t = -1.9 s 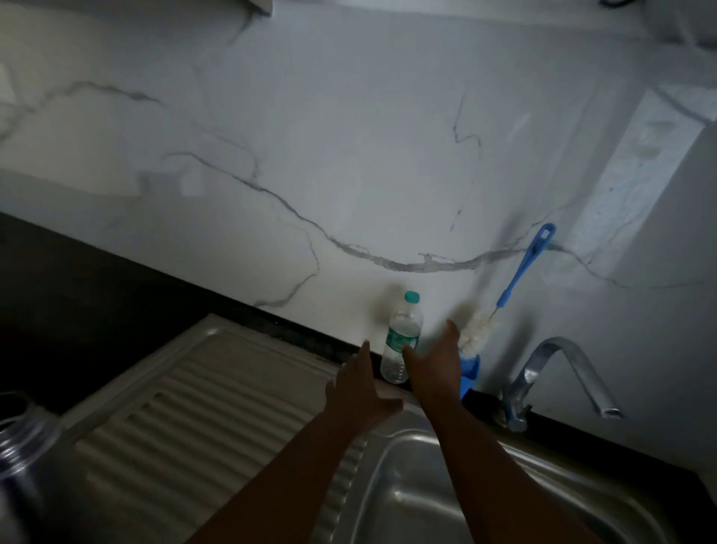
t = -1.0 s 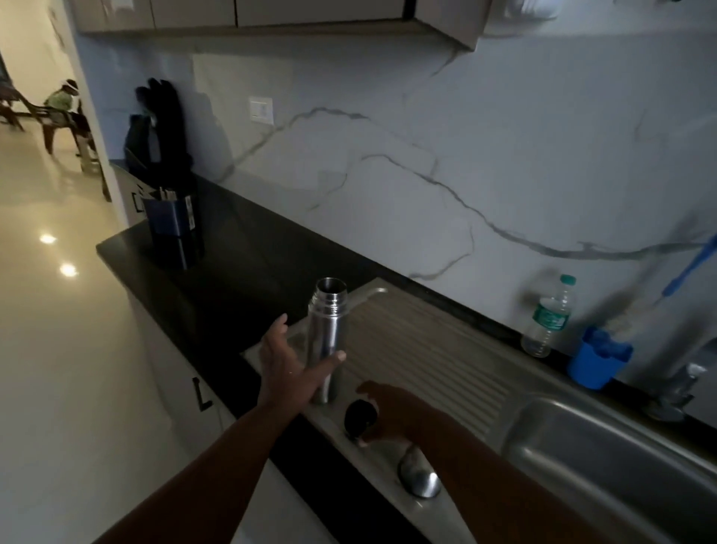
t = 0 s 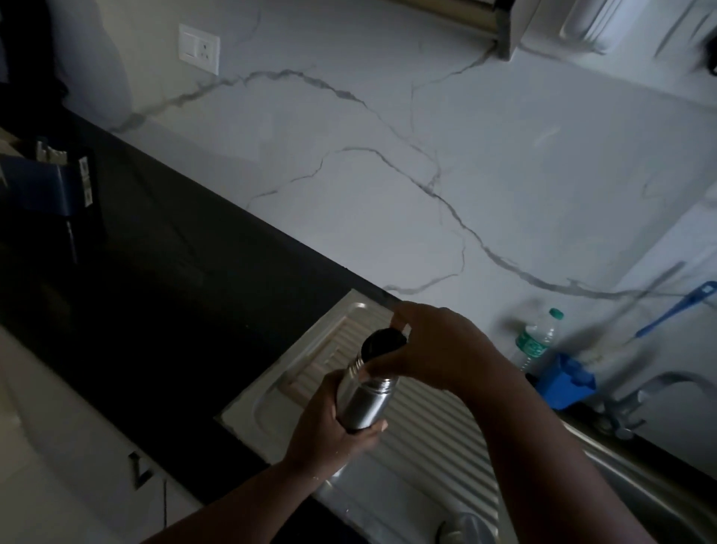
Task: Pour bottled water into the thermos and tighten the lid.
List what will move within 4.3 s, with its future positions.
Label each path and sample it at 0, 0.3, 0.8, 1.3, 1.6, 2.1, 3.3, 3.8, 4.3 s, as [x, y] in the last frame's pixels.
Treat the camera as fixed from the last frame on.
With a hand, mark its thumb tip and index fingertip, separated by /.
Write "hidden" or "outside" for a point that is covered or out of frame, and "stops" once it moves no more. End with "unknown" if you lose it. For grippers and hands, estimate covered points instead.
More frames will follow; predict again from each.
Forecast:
right hand: [362, 368]/[390, 338] [360, 367]/[383, 351] [363, 362]/[356, 324] [375, 362]/[350, 336] [386, 368]/[343, 346] [385, 379]/[360, 346] [345, 338]/[395, 359] [362, 384]/[358, 336] [340, 351]/[385, 343]

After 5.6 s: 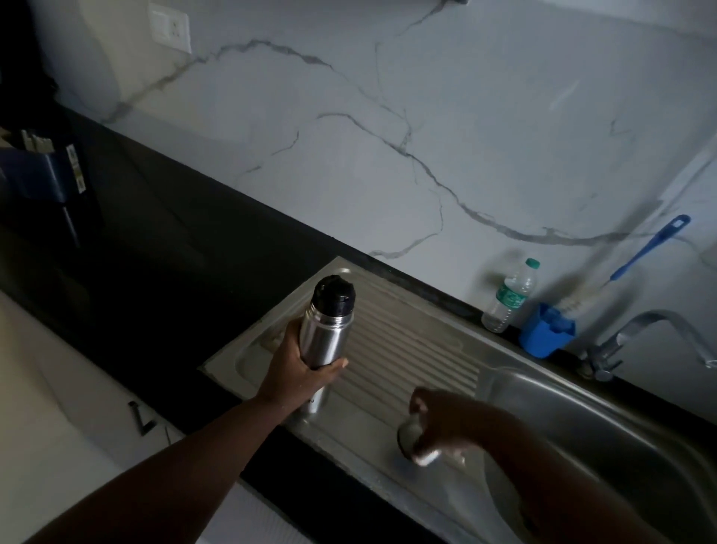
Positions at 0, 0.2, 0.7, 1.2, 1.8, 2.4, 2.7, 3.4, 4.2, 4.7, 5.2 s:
stainless steel thermos: [320, 357] [320, 357] [320, 355] [315, 357] [315, 357] [316, 359] [317, 359] [314, 357] [316, 359] [333, 350] [471, 302]
steel thermos cup lid: [418, 440] [396, 316] [318, 279] [297, 283] [282, 279] [287, 284] [284, 285] [291, 285] [288, 285] [341, 277] [518, 250]
left hand: [345, 365]/[321, 327] [345, 365]/[319, 329] [345, 367]/[320, 329] [342, 370]/[322, 326] [340, 370]/[320, 326] [342, 371]/[320, 325] [342, 371]/[320, 324] [341, 370]/[320, 323] [339, 373]/[323, 326] [361, 361]/[343, 317] [490, 315]/[471, 283]
right hand: [413, 460]/[410, 413] [392, 331]/[399, 287] [330, 293]/[316, 254] [309, 302]/[327, 274] [280, 281]/[327, 269] [328, 310]/[298, 280] [283, 282]/[338, 289] [284, 292]/[359, 298] [295, 311]/[310, 277] [324, 281]/[350, 265] [484, 257]/[494, 228]

